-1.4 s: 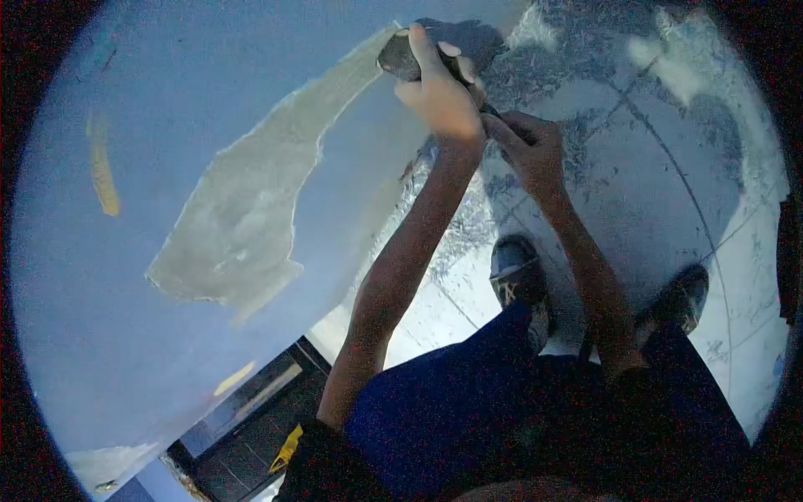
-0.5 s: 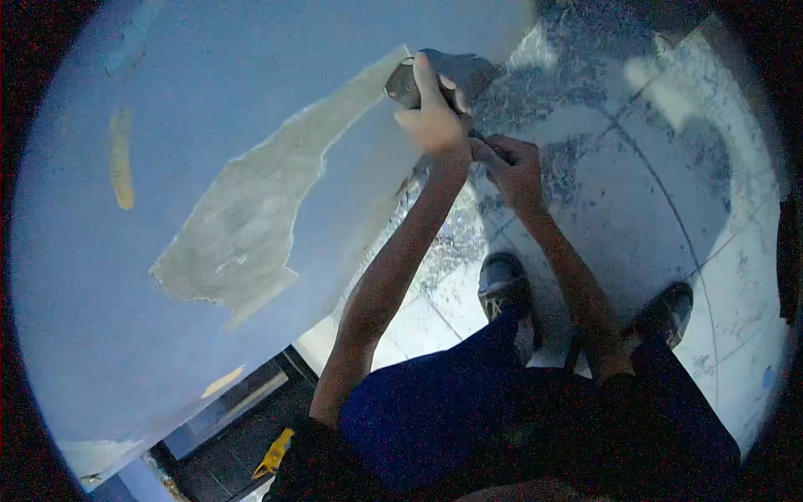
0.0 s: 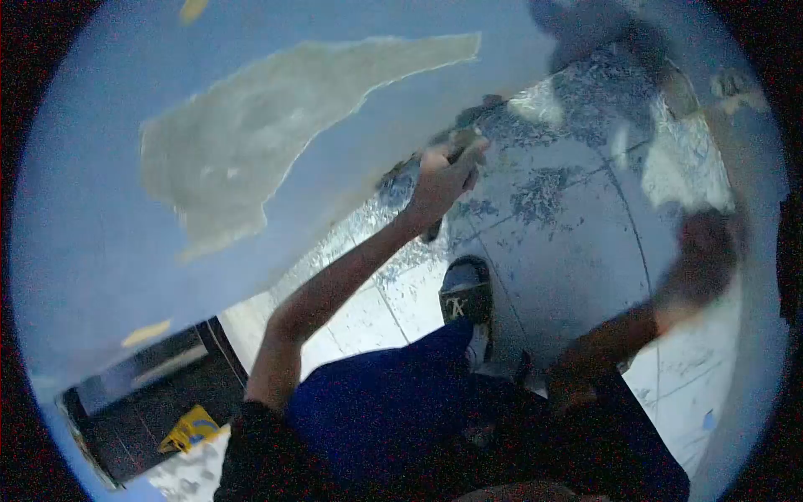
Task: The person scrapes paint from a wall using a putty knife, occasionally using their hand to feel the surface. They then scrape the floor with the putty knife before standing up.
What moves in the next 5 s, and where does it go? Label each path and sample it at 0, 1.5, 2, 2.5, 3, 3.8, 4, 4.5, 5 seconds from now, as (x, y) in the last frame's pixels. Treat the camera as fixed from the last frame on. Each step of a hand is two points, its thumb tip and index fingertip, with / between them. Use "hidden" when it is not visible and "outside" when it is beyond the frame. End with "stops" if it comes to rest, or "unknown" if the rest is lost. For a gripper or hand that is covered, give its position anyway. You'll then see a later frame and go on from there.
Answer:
metal putty knife with black handle: (452, 169) (453, 145) (569, 119) (570, 104) (513, 127) (544, 94) (486, 96) (471, 107) (490, 85)
left hand: (479, 140)/(475, 167) (414, 93)/(436, 105) (540, 140)/(512, 136) (622, 302)/(624, 245) (660, 131)/(609, 117) (466, 21)/(530, 55) (454, 27)/(513, 53) (460, 61)/(467, 85) (472, 28)/(498, 57)
right hand: (678, 204)/(685, 174) (454, 194)/(460, 175) (563, 162)/(556, 159) (572, 137)/(560, 137) (522, 137)/(504, 139) (541, 113)/(536, 96) (485, 139)/(480, 139) (463, 149)/(464, 143) (484, 127)/(485, 117)

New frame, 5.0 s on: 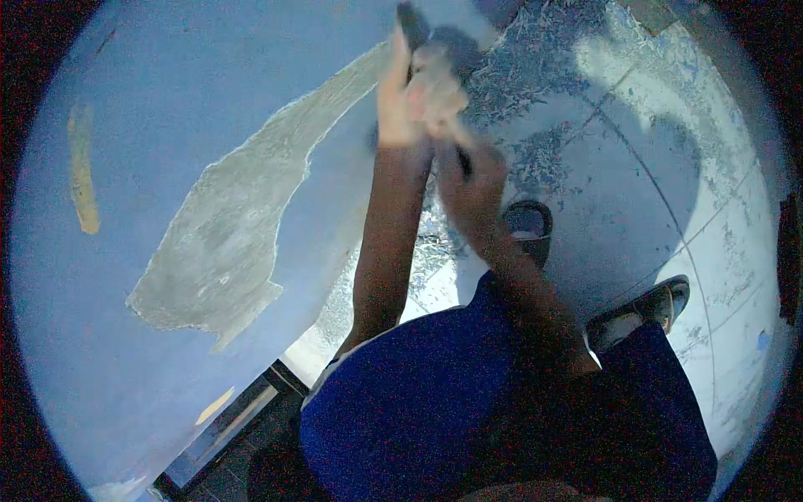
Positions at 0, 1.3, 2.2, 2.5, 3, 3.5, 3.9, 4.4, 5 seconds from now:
metal putty knife with black handle: (430, 88) (422, 113) (427, 118) (422, 114) (422, 114) (433, 110) (437, 87) (430, 108) (431, 113)
left hand: (383, 32)/(426, 53) (394, 78)/(409, 96) (377, 68)/(420, 81) (372, 64)/(414, 79) (377, 78)/(416, 93) (384, 64)/(420, 81) (388, 43)/(421, 50) (379, 57)/(411, 86) (380, 74)/(412, 102)
right hand: (443, 137)/(441, 123) (442, 164)/(445, 145) (447, 157)/(445, 141) (437, 160)/(437, 144) (436, 163)/(439, 155) (444, 151)/(445, 145) (450, 141)/(452, 132) (444, 157)/(445, 145) (447, 157)/(452, 147)

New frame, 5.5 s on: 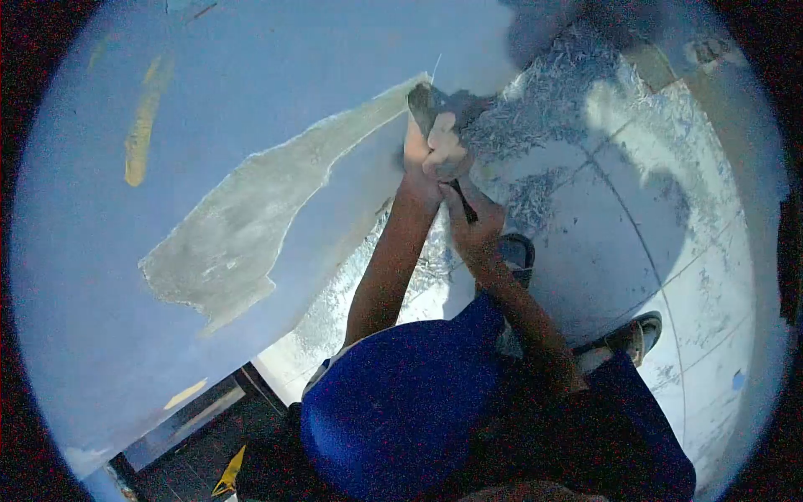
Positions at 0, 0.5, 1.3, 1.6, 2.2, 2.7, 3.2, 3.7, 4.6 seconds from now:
left hand: (402, 100)/(427, 129) (405, 104)/(430, 125) (421, 101)/(455, 114) (421, 98)/(448, 120) (416, 108)/(436, 138) (398, 99)/(463, 104) (407, 122)/(466, 110) (428, 124)/(467, 113) (430, 128)/(472, 121)
right hand: (447, 188)/(453, 177) (447, 198)/(452, 184) (446, 188)/(448, 182) (446, 188)/(449, 180) (451, 190)/(454, 182) (460, 181)/(464, 162) (442, 187)/(453, 162) (456, 178)/(463, 155) (444, 181)/(452, 158)

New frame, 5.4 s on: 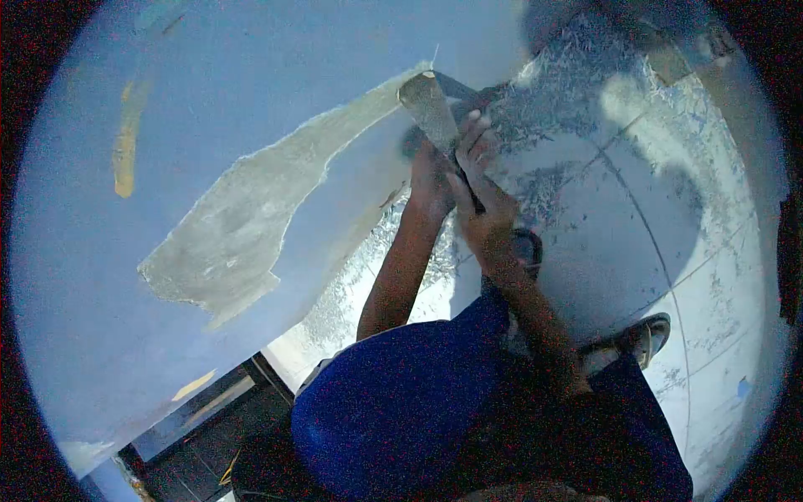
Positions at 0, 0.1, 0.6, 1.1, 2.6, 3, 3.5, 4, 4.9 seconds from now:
metal putty knife with black handle: (445, 139) (450, 132) (454, 133) (447, 133) (431, 162) (434, 159) (442, 158) (448, 160) (449, 145)
left hand: (436, 129)/(469, 115) (435, 128)/(466, 114) (453, 133)/(482, 120) (441, 132)/(481, 117) (405, 113)/(429, 117) (409, 109)/(428, 120) (407, 100)/(433, 121) (423, 112)/(449, 141) (418, 96)/(440, 119)
right hand: (458, 176)/(463, 151) (456, 167)/(463, 143) (462, 174)/(472, 148) (456, 175)/(466, 148) (436, 212)/(441, 181) (442, 206)/(451, 173) (444, 203)/(444, 185) (457, 209)/(453, 188) (457, 195)/(455, 177)

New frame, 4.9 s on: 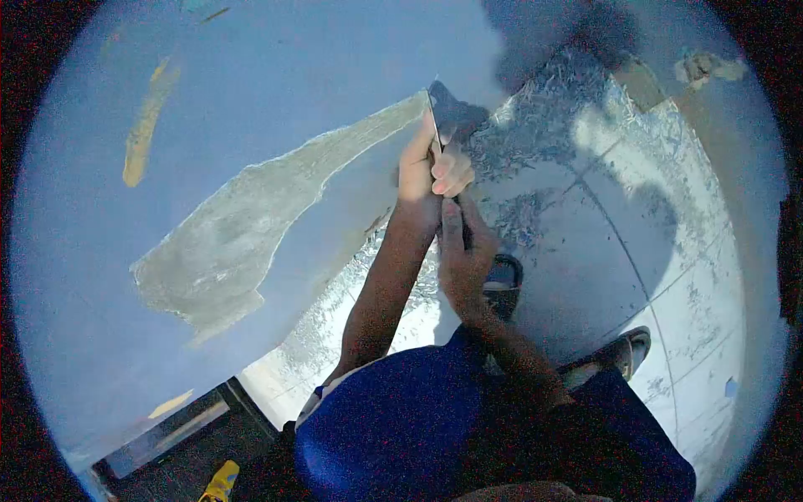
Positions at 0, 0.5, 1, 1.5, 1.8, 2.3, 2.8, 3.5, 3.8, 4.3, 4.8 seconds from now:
metal putty knife with black handle: (444, 163) (434, 172) (431, 179) (425, 180) (423, 176) (424, 184) (428, 180) (426, 179) (438, 176) (423, 188) (432, 181)
left hand: (418, 117)/(439, 138) (408, 131)/(434, 148) (412, 139)/(427, 165) (408, 138)/(426, 161) (406, 132)/(431, 151) (408, 139)/(433, 161) (405, 132)/(424, 161) (401, 132)/(420, 163) (412, 125)/(438, 156) (400, 141)/(419, 169) (409, 131)/(432, 159)
right hand: (449, 209)/(446, 194) (434, 216)/(437, 198) (434, 222)/(437, 205) (426, 223)/(429, 204) (423, 221)/(426, 205) (430, 224)/(431, 206) (431, 221)/(428, 209) (431, 222)/(435, 200) (437, 215)/(441, 195) (425, 229)/(426, 211) (434, 219)/(433, 204)

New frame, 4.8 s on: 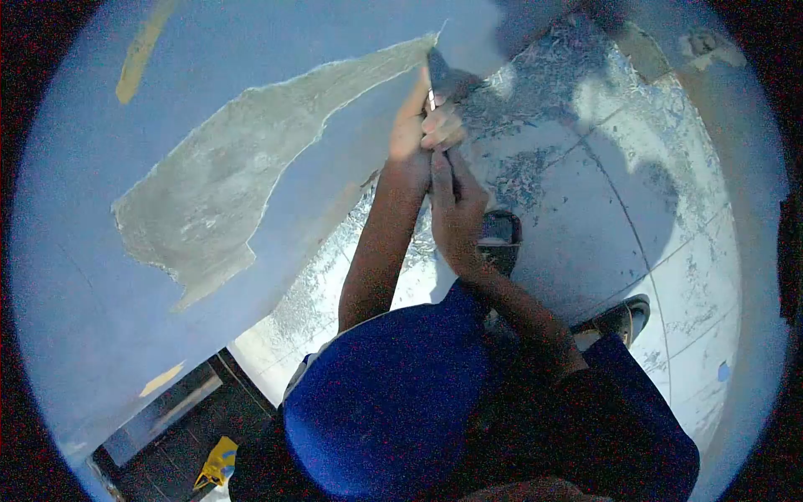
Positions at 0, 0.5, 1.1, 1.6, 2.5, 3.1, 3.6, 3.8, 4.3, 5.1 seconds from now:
left hand: (416, 73)/(439, 100) (416, 68)/(435, 98) (425, 70)/(449, 91) (421, 84)/(432, 102) (415, 80)/(435, 102) (428, 74)/(442, 96) (433, 77)/(447, 96) (432, 72)/(448, 97) (427, 76)/(448, 102) (410, 94)/(423, 106)
right hand: (439, 161)/(437, 148) (438, 162)/(440, 145) (442, 159)/(443, 144) (429, 168)/(426, 154) (425, 169)/(420, 160) (437, 160)/(431, 148) (439, 157)/(434, 149) (437, 159)/(431, 147) (431, 167)/(420, 159) (431, 169)/(429, 161)

